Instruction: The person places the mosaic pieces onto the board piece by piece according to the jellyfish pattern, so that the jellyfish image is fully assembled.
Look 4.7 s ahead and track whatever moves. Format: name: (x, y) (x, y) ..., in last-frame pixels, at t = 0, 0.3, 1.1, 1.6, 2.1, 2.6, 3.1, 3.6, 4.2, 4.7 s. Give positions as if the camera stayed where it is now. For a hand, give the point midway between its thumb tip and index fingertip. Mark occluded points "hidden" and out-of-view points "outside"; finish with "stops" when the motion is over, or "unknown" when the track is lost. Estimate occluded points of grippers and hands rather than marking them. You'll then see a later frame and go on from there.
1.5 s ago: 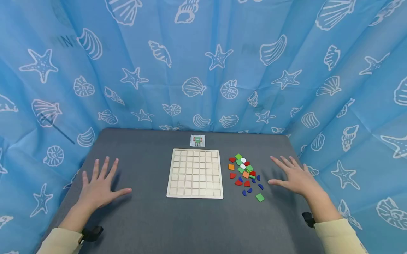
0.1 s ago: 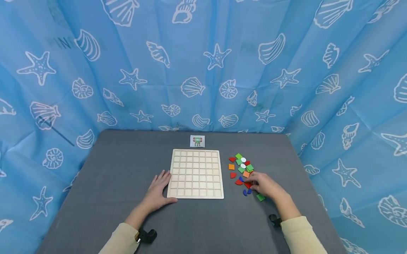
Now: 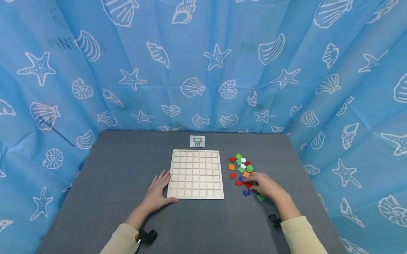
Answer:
red quarter-circle tile: (248, 185) (247, 185) (241, 174) (231, 165) (221, 159) (210, 158) stops
right hand: (250, 186) (249, 186) (243, 176) (234, 166) (223, 160) (212, 160) (209, 159) (215, 159) (239, 161) (252, 164)

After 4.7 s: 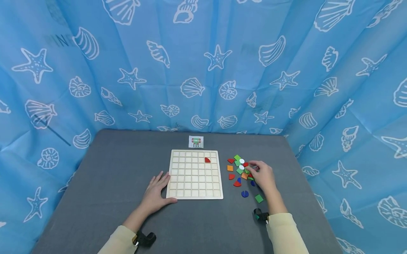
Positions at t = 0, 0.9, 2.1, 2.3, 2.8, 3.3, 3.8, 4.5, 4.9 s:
green square tile: hidden (248, 168) (225, 159) (220, 159) (210, 158) (201, 159) stops
right hand: (251, 166) (251, 169) (229, 159) (224, 159) (214, 158) (205, 159) (203, 160) (219, 159) (236, 162)

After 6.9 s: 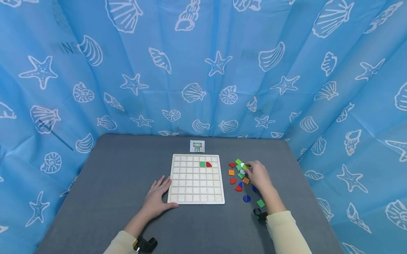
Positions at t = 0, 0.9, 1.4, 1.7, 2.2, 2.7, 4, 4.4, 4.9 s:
lime green square tile: (245, 167) (221, 162) (209, 160) (204, 160) (197, 163) stops
right hand: (248, 168) (223, 162) (212, 161) (206, 161) (199, 164) (197, 163) (236, 171) (243, 175) (244, 175)

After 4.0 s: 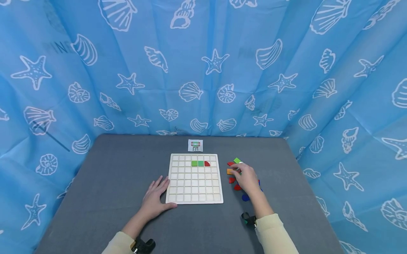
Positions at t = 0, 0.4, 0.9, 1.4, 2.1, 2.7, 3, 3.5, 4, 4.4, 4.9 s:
green square tile: hidden (240, 173) (239, 173) (229, 165) (206, 162) (193, 161) (189, 163) stops
right hand: (234, 170) (242, 174) (243, 174) (232, 165) (210, 162) (196, 161) (192, 163) (189, 164) (199, 160) (212, 160) (226, 161)

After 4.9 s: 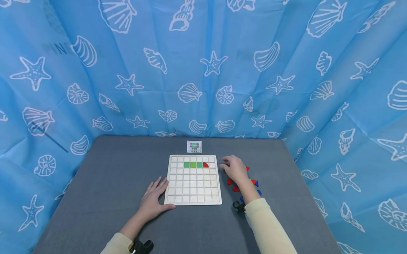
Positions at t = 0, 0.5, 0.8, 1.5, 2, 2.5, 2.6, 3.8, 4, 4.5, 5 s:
red quarter-circle tile: (229, 164) (229, 164) (228, 164) (221, 160) (209, 158) (195, 159) (193, 160) (180, 164) stops
right hand: (224, 162) (234, 165) (233, 165) (225, 160) (213, 159) (200, 160) (197, 161) (183, 165) (184, 165) (182, 163) (186, 162)

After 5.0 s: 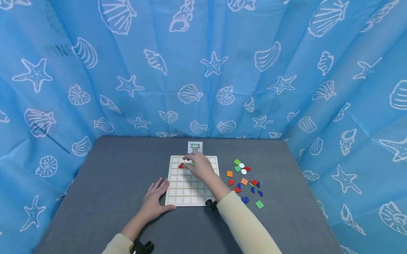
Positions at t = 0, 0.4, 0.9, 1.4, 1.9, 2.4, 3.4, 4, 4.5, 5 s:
orange square tile: (230, 174) (230, 174) (229, 174) (229, 174) (226, 171) (216, 166) (207, 171) stops
right hand: (187, 162) (199, 164) (221, 167) (233, 174) (230, 172) (220, 167) (210, 172) (215, 169) (235, 175) (241, 185)

